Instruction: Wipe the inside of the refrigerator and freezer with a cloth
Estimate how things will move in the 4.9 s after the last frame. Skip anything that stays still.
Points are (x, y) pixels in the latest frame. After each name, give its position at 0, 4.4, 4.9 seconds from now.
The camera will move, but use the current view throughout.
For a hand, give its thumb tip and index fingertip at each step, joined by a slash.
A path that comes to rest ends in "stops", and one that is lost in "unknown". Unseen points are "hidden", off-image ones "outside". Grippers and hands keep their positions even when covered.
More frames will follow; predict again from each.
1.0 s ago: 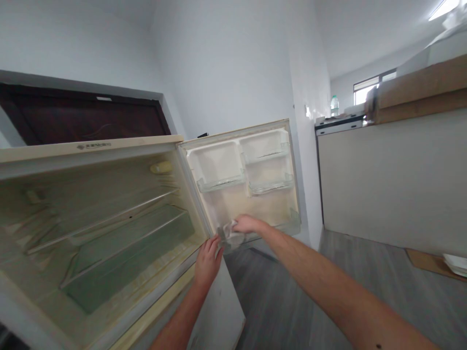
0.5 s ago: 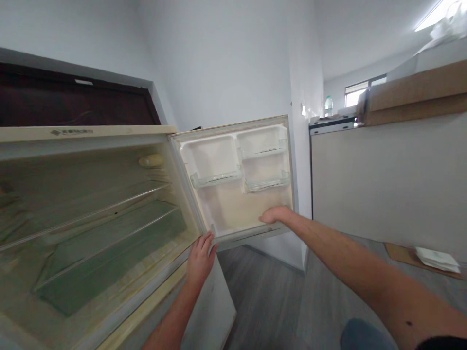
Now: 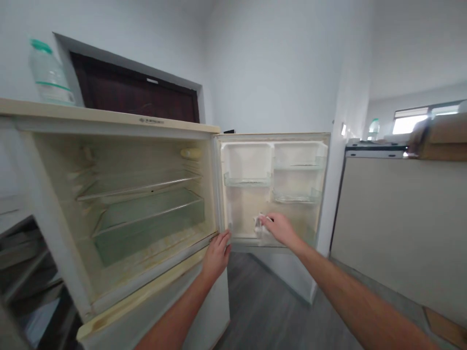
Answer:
light grey cloth: (260, 225) hidden (208, 334)
white refrigerator door with shelves: (273, 191) hidden (163, 237)

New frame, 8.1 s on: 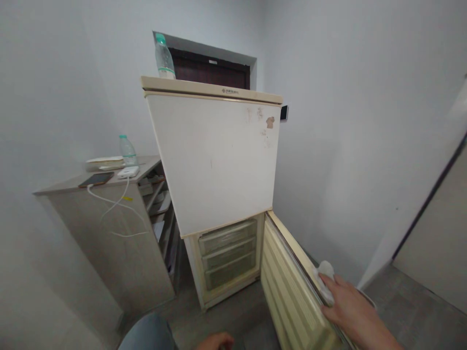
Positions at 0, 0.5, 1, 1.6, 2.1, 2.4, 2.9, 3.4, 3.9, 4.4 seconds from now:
light grey cloth: (325, 276) (349, 240) (353, 221) (228, 233) (215, 237) (211, 240) (203, 245) (225, 236) (248, 233) (253, 241)
freezer door with ribbed cream lining: (296, 297) (319, 273) (313, 260) (313, 252) stops
right hand: (328, 305)/(318, 275) (359, 255)/(349, 241) (353, 230)/(355, 219) (236, 235)/(230, 226) (222, 235)/(219, 231) (250, 223)/(247, 219) (211, 246)/(208, 237) (234, 235)/(228, 229) (255, 236)/(254, 237) (257, 234)/(257, 234)

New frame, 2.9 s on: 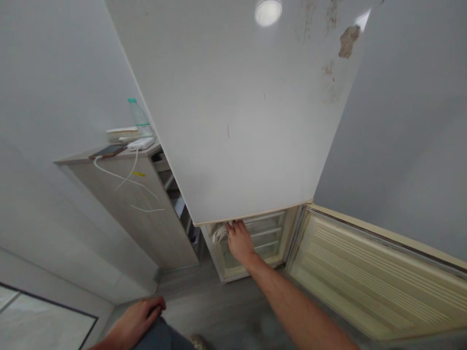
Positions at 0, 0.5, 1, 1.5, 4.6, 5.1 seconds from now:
light grey cloth: (220, 232) (246, 225) (274, 225) (280, 237) (228, 230) (253, 232)
freezer drawer with clear front: (250, 226) (250, 226) (251, 227) (250, 229) (258, 247) (259, 251)
left hand: (162, 306)/(165, 313) (175, 298)/(179, 296) (234, 234)/(237, 232) (231, 240)/(233, 238) (222, 281)/(224, 282) (222, 283)/(224, 284)
right hand: (229, 235)/(226, 225) (257, 226)/(250, 218) (283, 231)/(281, 232) (286, 230)/(286, 229) (227, 219)/(225, 217) (240, 215)/(241, 213)

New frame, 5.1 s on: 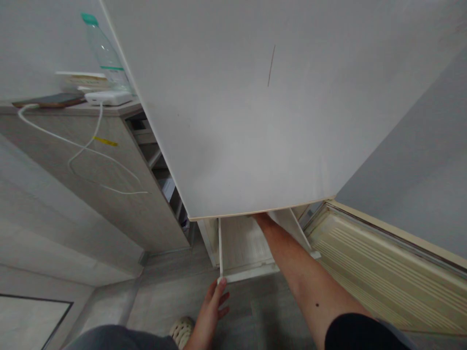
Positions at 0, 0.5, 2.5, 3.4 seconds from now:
light grey cloth: (256, 225) (284, 230) (241, 219) hidden
right hand: (242, 204)/(242, 202) (277, 232)/(277, 228) (241, 219)/(239, 211) (258, 206)/(255, 199)

